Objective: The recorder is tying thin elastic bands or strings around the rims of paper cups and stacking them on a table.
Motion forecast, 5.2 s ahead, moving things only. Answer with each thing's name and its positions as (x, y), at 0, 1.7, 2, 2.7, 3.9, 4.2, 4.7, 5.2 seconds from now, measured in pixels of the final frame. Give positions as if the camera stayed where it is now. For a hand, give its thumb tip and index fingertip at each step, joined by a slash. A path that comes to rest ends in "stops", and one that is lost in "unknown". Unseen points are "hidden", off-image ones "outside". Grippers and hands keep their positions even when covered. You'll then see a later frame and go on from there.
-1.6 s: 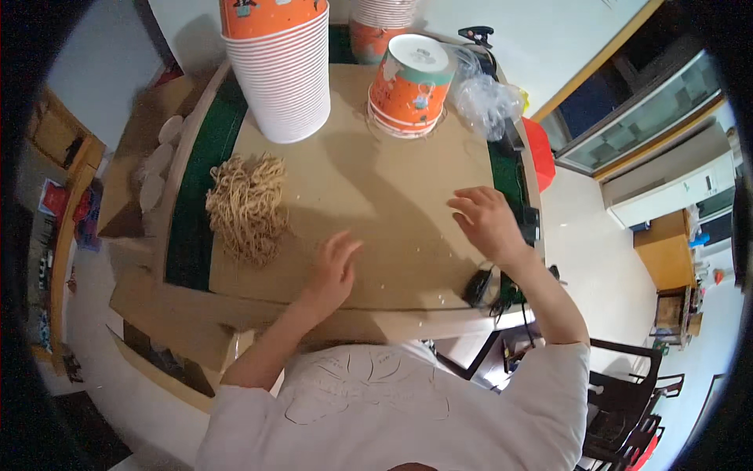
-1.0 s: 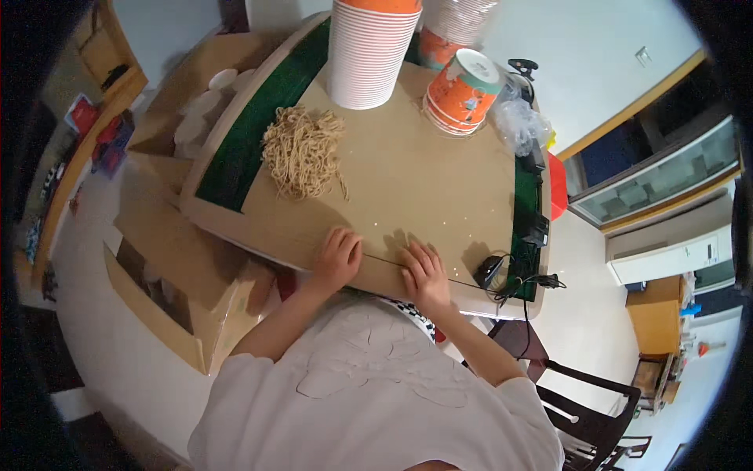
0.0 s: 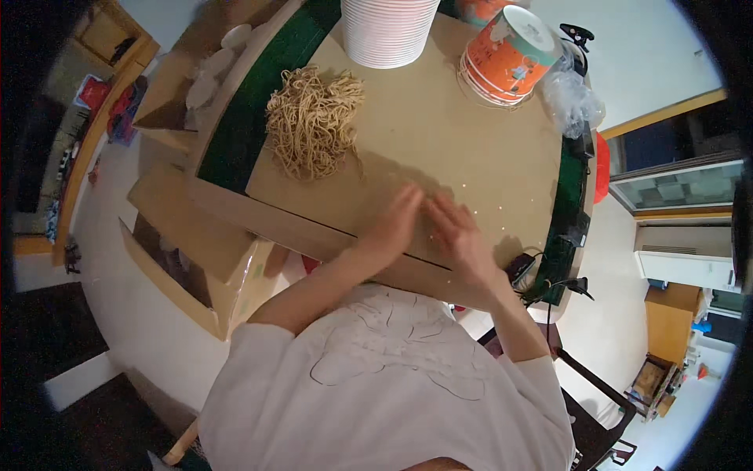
left hand: (410, 212)/(419, 191) outside outside (434, 270)/(449, 261) (487, 227)/(503, 213) (458, 181)/(465, 177) (453, 170)/(463, 163) (458, 181)/(468, 176)
right hand: (442, 232)/(439, 202) (570, 316)/(573, 299) outside (482, 244)/(474, 242) (475, 273)/(468, 267) (473, 241)/(466, 235) (465, 193)/(467, 161) (526, 152)/(533, 131)

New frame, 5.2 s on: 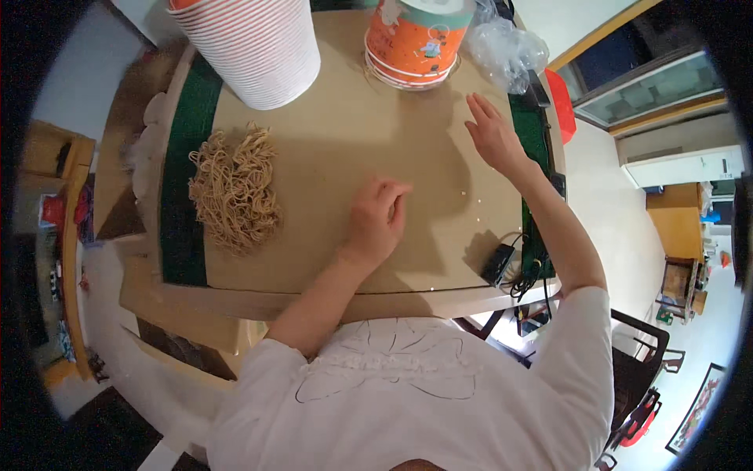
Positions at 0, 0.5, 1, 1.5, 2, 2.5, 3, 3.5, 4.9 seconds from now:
orange paper cup with white inside: hidden outside outside outside (304, 82) (389, 172) stops
piece of tan twine: hidden hidden hidden hidden hidden hidden (231, 263) hidden (409, 284)
left hand: (400, 198)/(407, 190) (400, 201)/(405, 195) outside unknown
right hand: (469, 128)/(469, 101) (463, 104)/(454, 92) outside unknown

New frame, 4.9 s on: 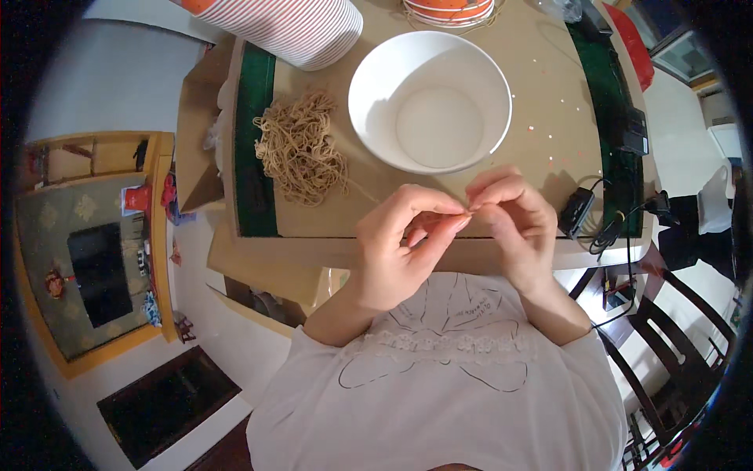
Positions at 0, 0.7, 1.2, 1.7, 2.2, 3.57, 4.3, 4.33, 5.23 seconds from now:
orange paper cup with white inside: (429, 102) (427, 97) (411, 116) (414, 112) (402, 112) (408, 117) stops
piece of tan twine: (453, 215) (510, 177) (475, 217) (487, 194) (487, 142) (456, 160) (461, 166) (461, 166) (431, 178)
left hand: (455, 217)/(451, 208) (494, 152)/(492, 128) (470, 231)/(490, 198) (480, 186)/(465, 187) (465, 153)/(467, 124) (456, 121)/(463, 132) (460, 137)/(451, 141) (462, 145)/(451, 149) (455, 138)/(454, 144)
right hand: (483, 211)/(480, 200) (547, 131)/(541, 127) (482, 218)/(470, 211) (476, 202)/(482, 189) (489, 149)/(494, 143) (434, 222)/(426, 209) (473, 130)/(473, 124) (472, 129)/(471, 123) (471, 144)/(468, 134)

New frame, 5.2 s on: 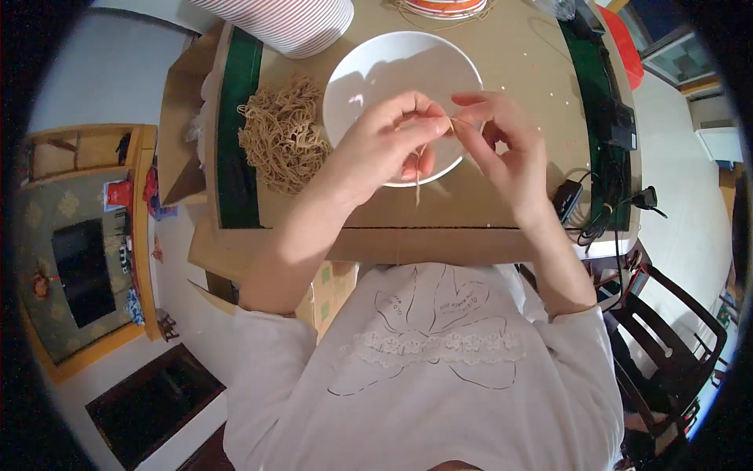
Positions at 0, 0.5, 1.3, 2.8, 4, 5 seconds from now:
orange paper cup with white inside: (402, 104) (386, 100) (386, 102) (401, 102) (401, 104) (385, 104)
piece of tan twine: (419, 165) (413, 178) (407, 197) (396, 202) (446, 116) (490, 138)
left hand: (444, 124)/(443, 130) (439, 110)/(446, 123) (433, 127)/(436, 128) (427, 107)/(430, 103) (433, 108)/(430, 105) (469, 141)/(462, 146)
right hand: (461, 131)/(458, 121) (456, 129)/(453, 116) (451, 124)/(454, 117) (446, 122)/(452, 118) (448, 124)/(454, 111) (479, 137)/(477, 126)

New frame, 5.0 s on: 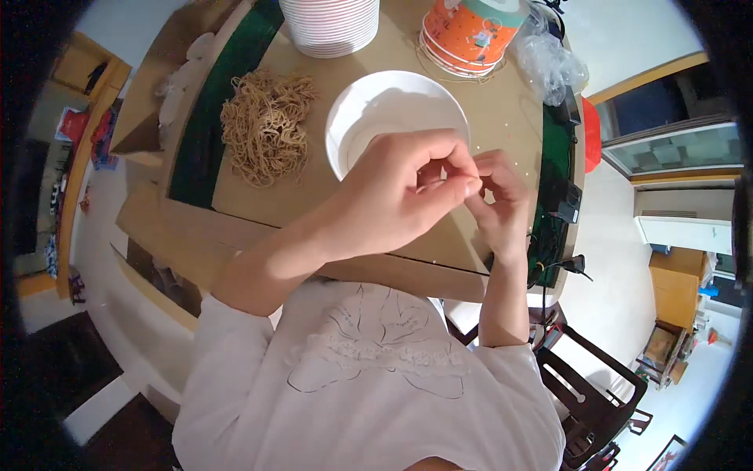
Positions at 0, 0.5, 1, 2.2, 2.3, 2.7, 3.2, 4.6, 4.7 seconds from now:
orange paper cup with white inside: (398, 132) (400, 129) (404, 185) (428, 200) stops
piece of tan twine: (474, 188) (471, 161) (405, 137) (369, 84) (372, 86) (406, 124) (414, 130) (409, 126) (418, 125)
left hand: (468, 186)/(460, 189) (468, 154)/(459, 162) (346, 126)/(350, 139) (312, 39)/(309, 42) (323, 46)/(319, 48) (396, 121)/(404, 107) (404, 128)/(405, 123) (397, 115)/(394, 108) (403, 122)/(403, 114)
right hand: (458, 184)/(461, 175) (464, 186)/(455, 170) (466, 154)/(465, 135) (430, 129)/(426, 123) (427, 131)/(424, 126) (431, 135)/(426, 129) stops

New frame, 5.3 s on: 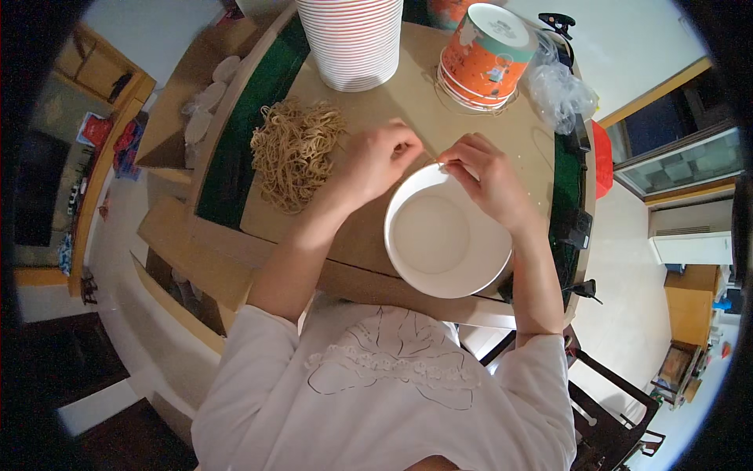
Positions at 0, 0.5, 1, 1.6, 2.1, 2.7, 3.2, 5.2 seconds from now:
orange paper cup with white inside: (448, 230) (453, 201) (455, 193) (455, 193) (455, 193) (457, 193) (458, 192) (468, 202)
piece of tan twine: (428, 155) (390, 178) (406, 223) (400, 235) (398, 226) (420, 181) (418, 178) (417, 247)
left hand: (417, 159)/(420, 148) (360, 207)/(363, 212) (367, 274)/(398, 274) (385, 283)/(403, 280) (407, 232)/(420, 226) (445, 232)/(448, 221) (447, 235)/(450, 225) (456, 231)/(464, 224)
right hand: (451, 169)/(447, 161) (453, 141)/(451, 136) (378, 316)/(376, 301) (481, 265)/(477, 249) (447, 265)/(449, 253) (461, 244)/(462, 239) (458, 240)/(459, 236) (457, 245)/(453, 245)

